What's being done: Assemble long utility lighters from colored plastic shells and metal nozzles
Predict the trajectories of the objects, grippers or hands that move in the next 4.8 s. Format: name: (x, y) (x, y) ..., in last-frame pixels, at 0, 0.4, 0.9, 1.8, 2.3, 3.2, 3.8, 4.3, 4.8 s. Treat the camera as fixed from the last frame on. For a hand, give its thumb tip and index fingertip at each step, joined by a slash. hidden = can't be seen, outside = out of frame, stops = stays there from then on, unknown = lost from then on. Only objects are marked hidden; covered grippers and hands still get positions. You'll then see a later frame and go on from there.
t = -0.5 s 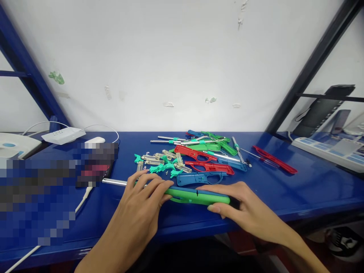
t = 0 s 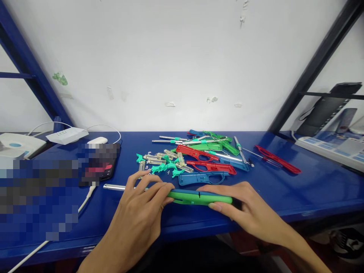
green plastic shell half: (199, 199) (199, 200) (212, 173) (197, 213) (192, 215) (191, 212) (189, 210) (197, 196) (221, 163)
blue lighter body with metal nozzle: (177, 190) (177, 192) (188, 146) (170, 184) (165, 187) (163, 187) (161, 183) (169, 184) (173, 188)
right hand: (209, 204)/(198, 192) (209, 202)/(198, 194) (214, 175)/(213, 200) (189, 214)/(195, 235) (183, 217)/(200, 239) (184, 218)/(182, 202) (189, 210)/(182, 194) (196, 201)/(189, 184) (225, 173)/(220, 163)

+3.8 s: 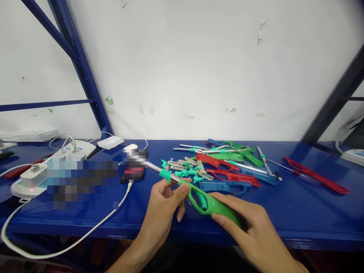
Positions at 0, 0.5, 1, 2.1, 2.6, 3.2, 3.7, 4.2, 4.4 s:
green plastic shell half: (214, 206) (220, 199) (242, 172) hidden (292, 183) stops
blue lighter body with metal nozzle: (187, 184) (193, 187) (197, 189) (199, 197) (199, 198) (199, 198) (200, 200) stops
blue plastic shell half: (223, 186) (223, 186) (223, 186) (223, 186) (226, 182) (256, 186) (246, 196) (245, 192) (243, 195)
left hand: (194, 182)/(192, 182) (195, 183)/(192, 193) (194, 181)/(193, 184) (193, 184)/(195, 185) (196, 184)/(197, 184) (197, 185)/(199, 183) (200, 187)/(196, 180) (200, 188)/(200, 181) (200, 188)/(199, 184)
right hand: (212, 212)/(204, 197) (218, 205)/(211, 189) (247, 182)/(242, 172) (242, 181)/(238, 176) (242, 186)/(243, 190) (275, 169)/(272, 173) (241, 168)/(237, 154) (221, 166)/(212, 157) (214, 170)/(203, 161)

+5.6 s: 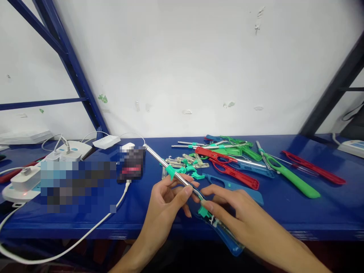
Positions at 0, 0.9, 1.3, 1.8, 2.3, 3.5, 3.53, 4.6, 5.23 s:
left hand: (193, 185)/(194, 181) (195, 185)/(187, 182) (194, 185)/(191, 182) (193, 182)/(192, 181) (194, 186)/(189, 188) stops
right hand: (201, 203)/(196, 205) (213, 205)/(204, 193) (218, 208)/(206, 191) (218, 205)/(204, 192) (219, 208)/(204, 198) (214, 222)/(203, 189) (214, 221)/(202, 190) (226, 205)/(209, 192) (230, 209)/(210, 193)

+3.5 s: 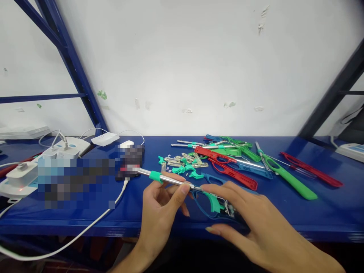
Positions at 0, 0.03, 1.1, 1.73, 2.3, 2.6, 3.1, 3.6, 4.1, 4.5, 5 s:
left hand: (189, 184)/(187, 182) (188, 183)/(186, 182) (187, 184)/(187, 184) (187, 184)/(187, 184) (189, 182)/(189, 186) (191, 183)/(187, 186) (190, 185)/(187, 185) (189, 188)/(188, 187) (191, 196)/(188, 195) (195, 198)/(192, 198) (193, 193)/(189, 193)
right hand: (212, 221)/(201, 188) (212, 220)/(201, 189) (224, 205)/(208, 192) (228, 208)/(209, 193) (229, 206)/(210, 191) (229, 206)/(210, 192) (232, 207)/(210, 195) (235, 205)/(211, 196) (231, 203)/(215, 188) (236, 201)/(216, 189) (239, 201)/(218, 189)

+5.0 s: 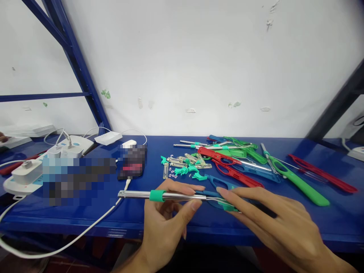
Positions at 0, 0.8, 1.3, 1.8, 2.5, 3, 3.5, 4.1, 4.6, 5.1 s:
blue lighter body with metal nozzle: (199, 197) (198, 187) (200, 187) (205, 186) (197, 193) (198, 193) (200, 193) (200, 193) (202, 194) (210, 202)
left hand: (197, 195)/(193, 195) (196, 182)/(190, 184) (201, 181)/(195, 182) (206, 214)/(203, 231) (187, 193)/(198, 196) (189, 193)/(200, 193) (180, 194)/(199, 192) (179, 195)/(198, 191) (182, 199)/(199, 189) (221, 221)/(229, 205)
right hand: (245, 206)/(224, 193) (216, 211)/(203, 182) (215, 216)/(204, 186) (221, 215)/(208, 186) (213, 209)/(204, 195) (218, 203)/(208, 185) (241, 195)/(232, 195) (241, 193)/(228, 189) (242, 206)/(229, 194) (243, 219)/(231, 206)

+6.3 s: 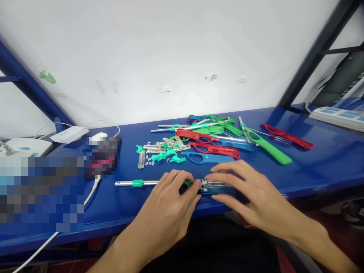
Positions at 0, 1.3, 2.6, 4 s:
blue lighter body with metal nozzle: (185, 185) (182, 185) (173, 186) (169, 186)
blue plastic shell half: (208, 159) (213, 159) (207, 170) (197, 188)
left hand: (195, 195)/(202, 190) (194, 197)/(204, 189) (159, 179)/(176, 163) (162, 186)/(174, 183)
right hand: (218, 195)/(207, 182) (219, 167)/(218, 162) (234, 179)/(227, 167) (222, 195)/(206, 183)

